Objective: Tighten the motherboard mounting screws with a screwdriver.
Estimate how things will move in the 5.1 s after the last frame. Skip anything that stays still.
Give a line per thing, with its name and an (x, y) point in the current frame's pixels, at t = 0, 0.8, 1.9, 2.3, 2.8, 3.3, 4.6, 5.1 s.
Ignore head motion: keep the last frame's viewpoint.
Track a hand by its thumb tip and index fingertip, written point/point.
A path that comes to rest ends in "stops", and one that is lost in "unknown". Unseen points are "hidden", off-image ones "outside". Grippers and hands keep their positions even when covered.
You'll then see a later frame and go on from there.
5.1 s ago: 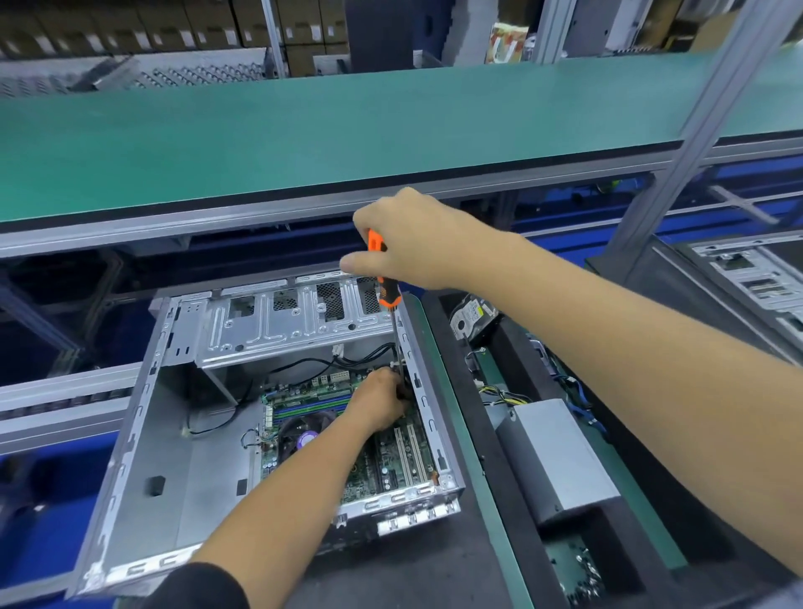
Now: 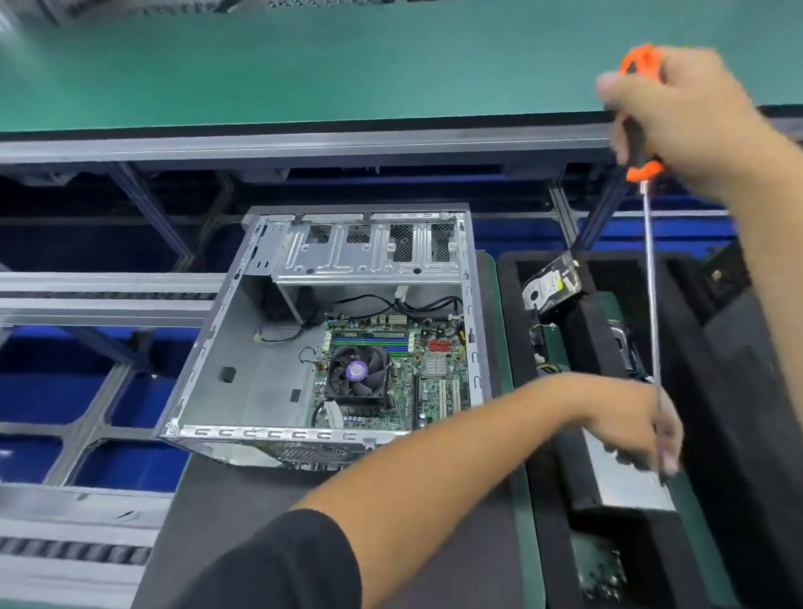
long screwdriver with orange and black handle: (644, 172) (431, 123) (459, 150) (467, 150) (452, 166) (428, 243) (415, 316) (405, 320)
right hand: (599, 79)/(620, 109) (422, 7)/(445, 38) (454, 39)/(476, 69) (467, 34)/(484, 68) (433, 69)/(463, 87) (403, 178)/(420, 180) (377, 266)/(407, 271) (358, 261)/(410, 267)

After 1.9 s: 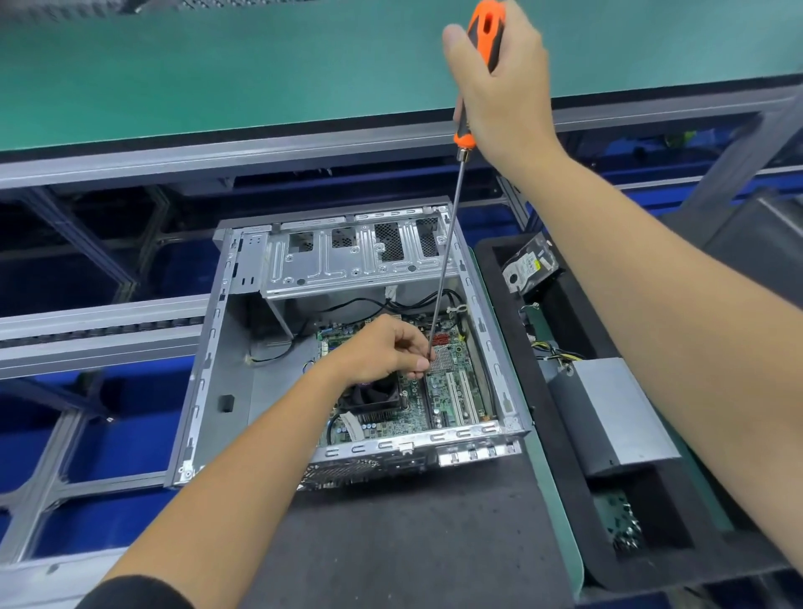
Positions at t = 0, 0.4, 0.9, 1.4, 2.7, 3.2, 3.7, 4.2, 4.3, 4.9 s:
long screwdriver with orange and black handle: (465, 142) (473, 142) (459, 158) (450, 238) (457, 312) (446, 318) (443, 318) (440, 318) stops
left hand: (427, 365)/(427, 362) (433, 367)/(428, 364) (431, 381)/(423, 381) (433, 418)/(446, 428) (445, 430)/(431, 426) (451, 432)/(431, 424) unknown
right hand: (455, 30)/(483, 59) (468, 25)/(490, 58) (436, 61)/(467, 78) (421, 174)/(434, 175) (411, 267)/(442, 268) (389, 264)/(442, 264) unknown

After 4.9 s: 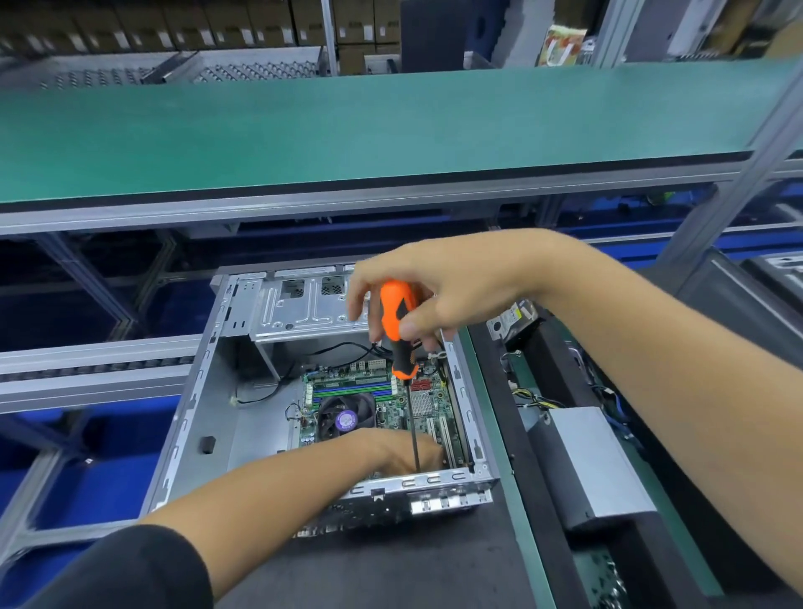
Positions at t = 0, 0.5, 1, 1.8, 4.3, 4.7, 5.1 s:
long screwdriver with orange and black handle: (404, 369) (410, 348) (426, 301) (622, 271) (660, 400) (652, 395) (660, 345)
left hand: (418, 472)/(410, 474) (425, 473)/(414, 477) (434, 457)/(446, 465) (610, 378)/(591, 394) unknown
right hand: (397, 326)/(367, 314) (372, 300)/(391, 286) (390, 231)/(427, 242) (602, 182)/(628, 205) (622, 349)/(656, 368) (628, 341)/(640, 362) (637, 268)/(662, 291)

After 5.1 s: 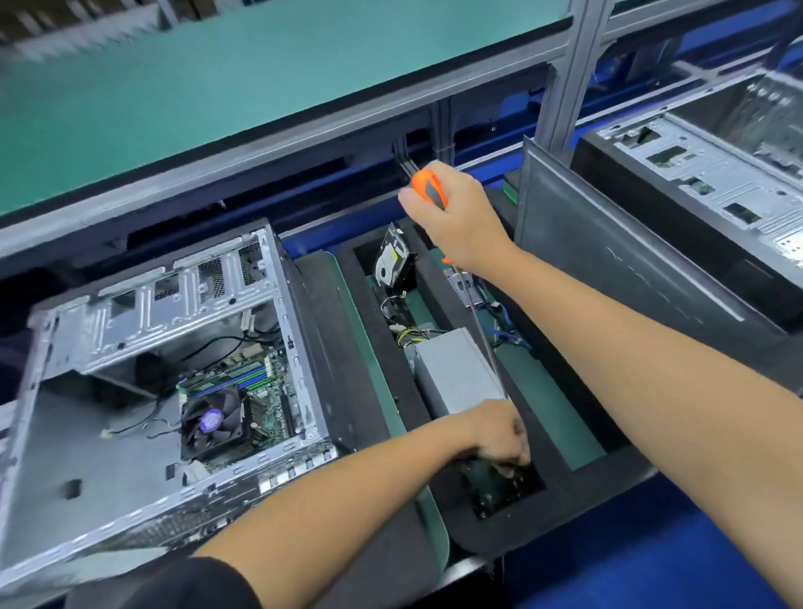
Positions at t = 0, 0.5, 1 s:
long screwdriver with orange and black handle: (450, 261) (248, 56) (73, 175)
right hand: (406, 188)/(437, 206) outside outside

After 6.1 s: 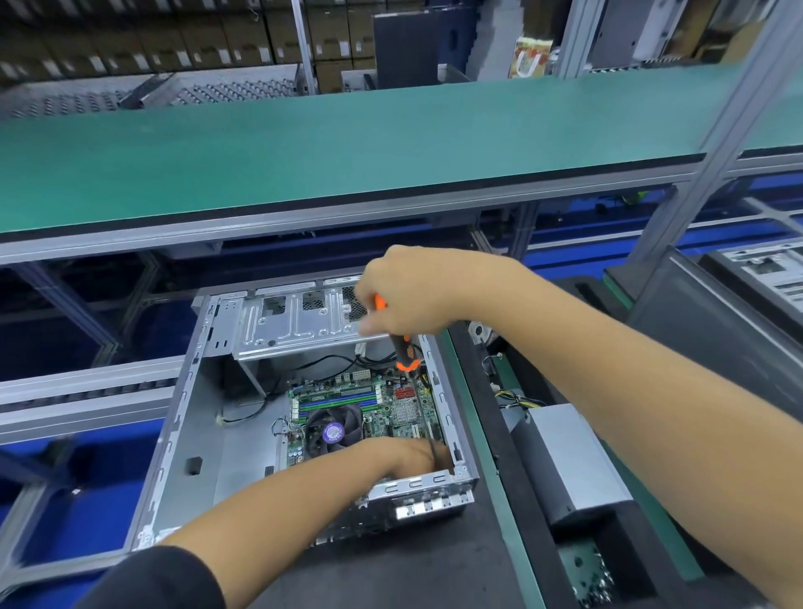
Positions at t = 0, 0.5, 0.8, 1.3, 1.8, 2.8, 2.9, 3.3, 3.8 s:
long screwdriver with orange and black handle: hidden (419, 363) (413, 363) (403, 364) (421, 304) (481, 284) (490, 322) (492, 393) (459, 436)

